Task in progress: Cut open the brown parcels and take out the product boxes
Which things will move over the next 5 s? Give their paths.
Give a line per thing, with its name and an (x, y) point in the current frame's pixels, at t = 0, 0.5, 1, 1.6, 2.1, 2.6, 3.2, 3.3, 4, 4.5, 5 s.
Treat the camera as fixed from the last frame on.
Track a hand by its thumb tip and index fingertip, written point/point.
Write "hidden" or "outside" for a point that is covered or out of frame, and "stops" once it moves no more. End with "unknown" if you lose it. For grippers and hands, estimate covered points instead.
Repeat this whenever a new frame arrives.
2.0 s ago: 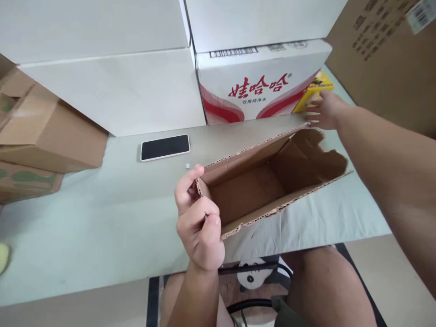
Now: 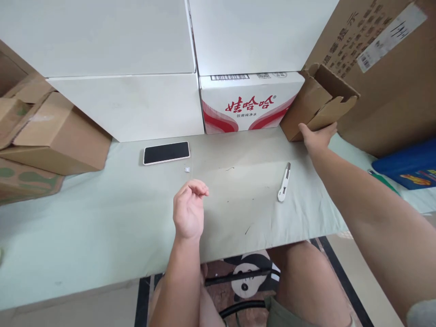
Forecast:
open empty brown cardboard box: (319, 103) (307, 101) stops
brown parcel with clear tape: (67, 134) (67, 134) (67, 134) (73, 141) (85, 168) (227, 223) (252, 202) (251, 201) (261, 200) (265, 206) (267, 206)
white utility knife: (284, 183) (284, 183) (284, 183) hidden hidden hidden (297, 178) (302, 178) (324, 182) (327, 186) (331, 193)
left hand: (189, 186)/(202, 196) (195, 181)/(205, 191) (141, 207)/(162, 219) (58, 231)/(81, 245) (6, 269)/(28, 272) (193, 225)/(200, 206) (225, 192)/(225, 189) (219, 188)/(220, 187) (232, 224)/(229, 200) (237, 232)/(237, 205) (239, 230)/(239, 203)
right hand: (300, 122)/(332, 119) (282, 138)/(289, 133) (261, 141)/(258, 139) (61, 176)/(48, 152) (105, 201)/(88, 180) (280, 214)/(273, 198) (301, 189)/(302, 176) (305, 189)/(306, 176) (318, 188)/(322, 178) unknown

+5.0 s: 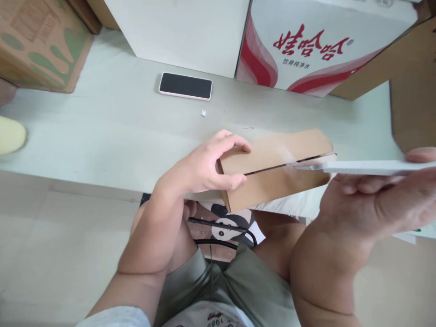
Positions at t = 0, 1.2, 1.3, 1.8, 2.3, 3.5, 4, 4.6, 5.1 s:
brown parcel with clear tape: (276, 169) (277, 168) (279, 167) (275, 155) (278, 161) (271, 188) (267, 202) (269, 183) (273, 162)
white utility knife: (371, 167) (381, 164) (386, 165) (355, 134) (303, 134) stops
white Super Meal chocolate box: hidden hidden hidden (269, 146) (269, 146) (258, 192) (259, 173) (347, 153) hidden
left hand: (241, 178)/(249, 155) (241, 177)/(248, 153) (242, 177)/(246, 152) (225, 127)/(197, 147) (228, 151)/(247, 151) (212, 189)/(202, 165) (206, 195)/(195, 172) (222, 164)/(221, 136) (232, 170)/(217, 116)
right hand: outside/(388, 164) (425, 156)/(391, 165) (432, 157)/(399, 167) (330, 147)/(337, 144) (346, 150)/(325, 157) (307, 200)/(295, 192) (270, 197)/(261, 154) (329, 222)/(396, 142) unknown

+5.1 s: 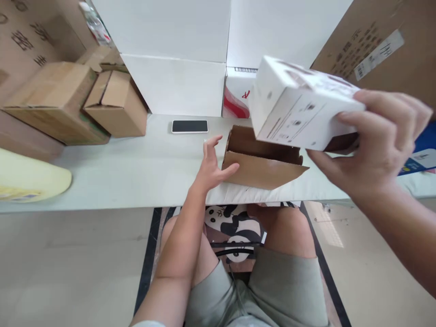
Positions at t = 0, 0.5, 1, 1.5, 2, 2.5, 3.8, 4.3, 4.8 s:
brown parcel with clear tape: (262, 161) (262, 161) (262, 161) (262, 161) (262, 161) (268, 150) (339, 123) (309, 96) (306, 101)
white Super Meal chocolate box: (307, 107) (280, 87) (260, 72) (297, 85) (324, 142) (305, 117) hidden hidden hidden
left hand: (237, 167)/(221, 138) (248, 62)/(248, 91) (245, 57)/(247, 69) (271, 63)/(268, 75) (243, 162)/(243, 150) (248, 149)/(238, 156) (225, 142)/(228, 145) (228, 138)/(231, 142) (209, 145)/(212, 152)
right hand: (304, 145)/(330, 111) (285, 109)/(277, 93) (267, 95)/(281, 66) (310, 104)/(312, 93) (318, 153)/(331, 154) (295, 125)/(306, 129) (323, 144)/(391, 136) (293, 117)/(327, 107) unknown

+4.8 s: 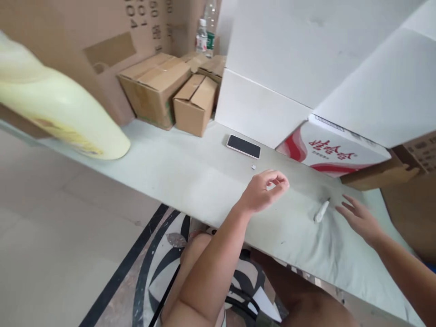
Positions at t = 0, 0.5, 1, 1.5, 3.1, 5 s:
white utility knife: (322, 211) (322, 211) (322, 211) (322, 211) (374, 229) hidden
plain brown parcel: (195, 104) (195, 104) (198, 115) (265, 176) (320, 218) (342, 228)
left hand: (289, 184)/(285, 191) (223, 150)/(220, 165) (200, 146)/(204, 162) (242, 166)/(247, 160) (306, 196)/(306, 200) (322, 210)/(311, 193)

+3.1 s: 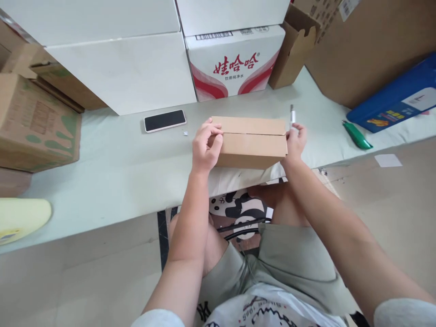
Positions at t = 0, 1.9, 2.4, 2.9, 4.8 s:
white utility knife: (293, 120) hidden (302, 148) hidden (302, 131)
plain brown parcel: (249, 142) (257, 139) (259, 139) (257, 145) (260, 145)
left hand: (220, 135)/(223, 137) (230, 138)/(225, 128) (232, 136)/(225, 126) (227, 138)/(224, 131) (239, 126)/(238, 131)

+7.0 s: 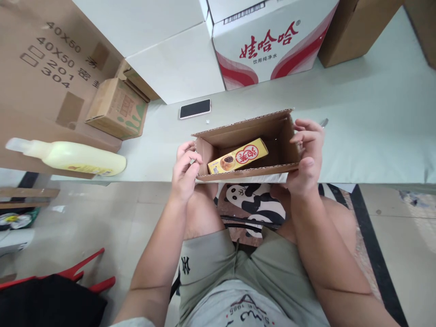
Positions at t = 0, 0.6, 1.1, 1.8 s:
plain brown parcel: (245, 148) (250, 146) (258, 150) (256, 135)
yellow cream puff snack box: (238, 157) (250, 152) (239, 127) (203, 51)
left hand: (197, 164)/(202, 167) (247, 165)/(246, 153) unknown
right hand: (304, 161)/(285, 144) (297, 160)/(287, 142) (265, 155)/(288, 130) (271, 143)/(297, 115)

